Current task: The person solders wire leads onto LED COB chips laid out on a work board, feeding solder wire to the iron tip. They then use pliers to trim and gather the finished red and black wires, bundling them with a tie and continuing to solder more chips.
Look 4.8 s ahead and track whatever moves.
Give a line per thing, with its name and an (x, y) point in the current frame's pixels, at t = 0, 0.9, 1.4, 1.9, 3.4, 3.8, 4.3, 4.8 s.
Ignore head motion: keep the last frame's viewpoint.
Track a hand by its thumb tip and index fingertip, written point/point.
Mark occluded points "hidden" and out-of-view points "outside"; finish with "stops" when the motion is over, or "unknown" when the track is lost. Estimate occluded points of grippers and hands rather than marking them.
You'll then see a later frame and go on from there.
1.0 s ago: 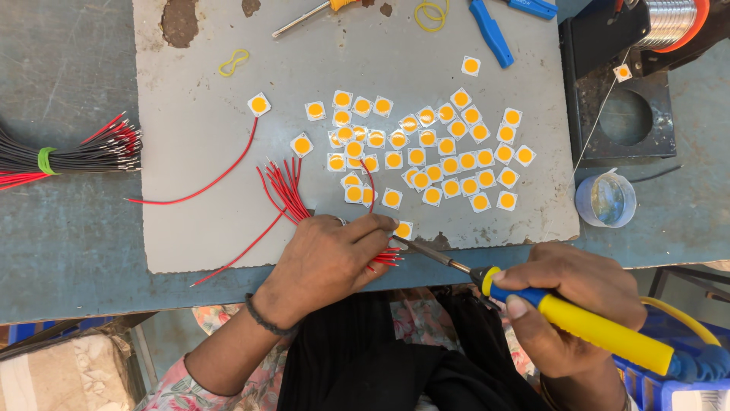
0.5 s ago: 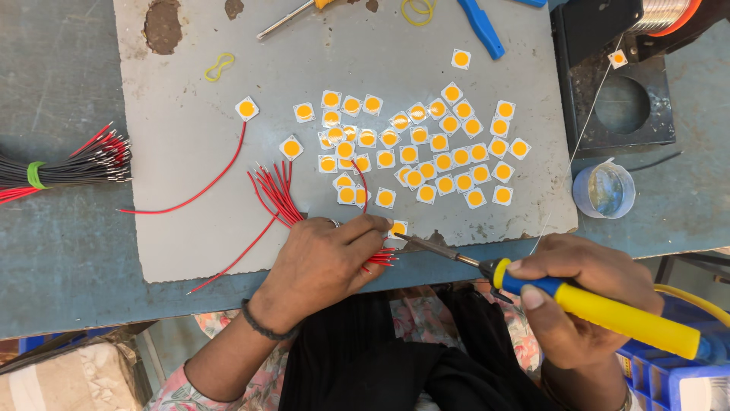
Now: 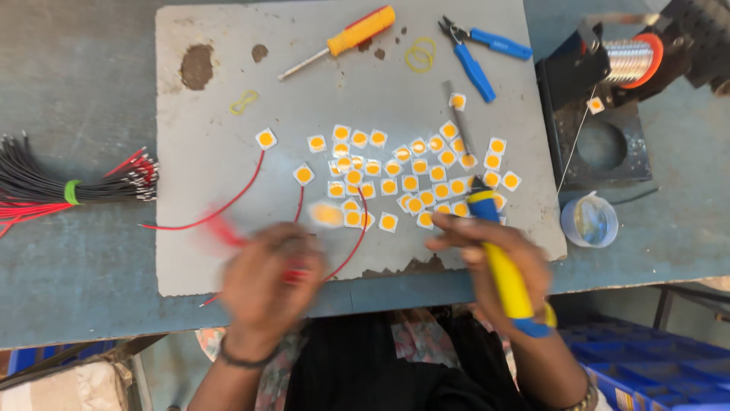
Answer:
yellow and blue soldering iron: (490, 228) (430, 230) (436, 243) (435, 244) (534, 323) (547, 315) (538, 314) (558, 310)
bunch of red wires: (260, 253) (292, 273) (309, 272) (312, 270) (321, 268) stops
yellow LED chip with red lead: (326, 213) (237, 176) stops
yellow LED chip: (388, 223) (394, 253) (396, 267) (395, 268) (392, 279) (391, 284) (387, 291) (384, 300)
left hand: (312, 244)/(302, 242) (353, 278)/(358, 254) (374, 293)/(372, 275) (377, 294)/(373, 279) (385, 292)/(386, 269) stops
right hand: (467, 243)/(461, 222) (402, 260)/(406, 235) (405, 274)/(413, 251) (403, 273)/(412, 251) (508, 309)/(513, 292) (533, 307)/(532, 290) (514, 300)/(515, 288) (552, 306)/(552, 287)

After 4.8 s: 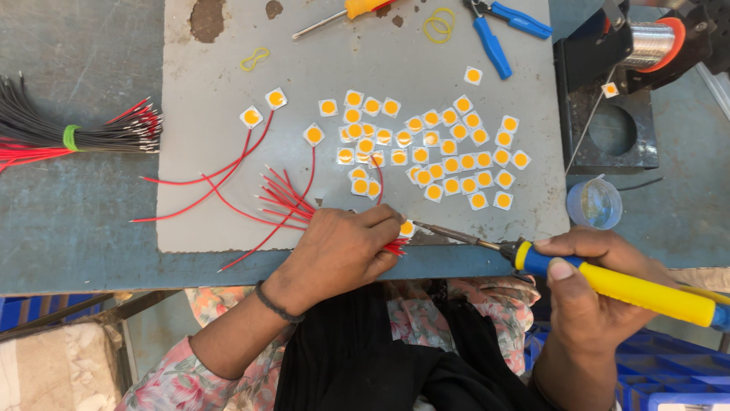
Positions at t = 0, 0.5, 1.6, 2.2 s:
yellow and blue soldering iron: (565, 268) (631, 274) (589, 222) (602, 235)
bunch of red wires: (326, 225) (316, 239) (214, 200) (256, 214)
yellow LED chip with red lead: (251, 118) (251, 118) (251, 118) (330, 154)
yellow LED chip with red lead: (276, 98) (276, 98) (276, 98) (317, 119)
left hand: (390, 253)/(390, 231) (370, 260)/(372, 243) (271, 152)/(252, 148) (320, 206)/(307, 197)
right hand: (560, 262)/(559, 248) (647, 275)/(637, 259) (609, 229)/(604, 224) (626, 255)/(616, 242)

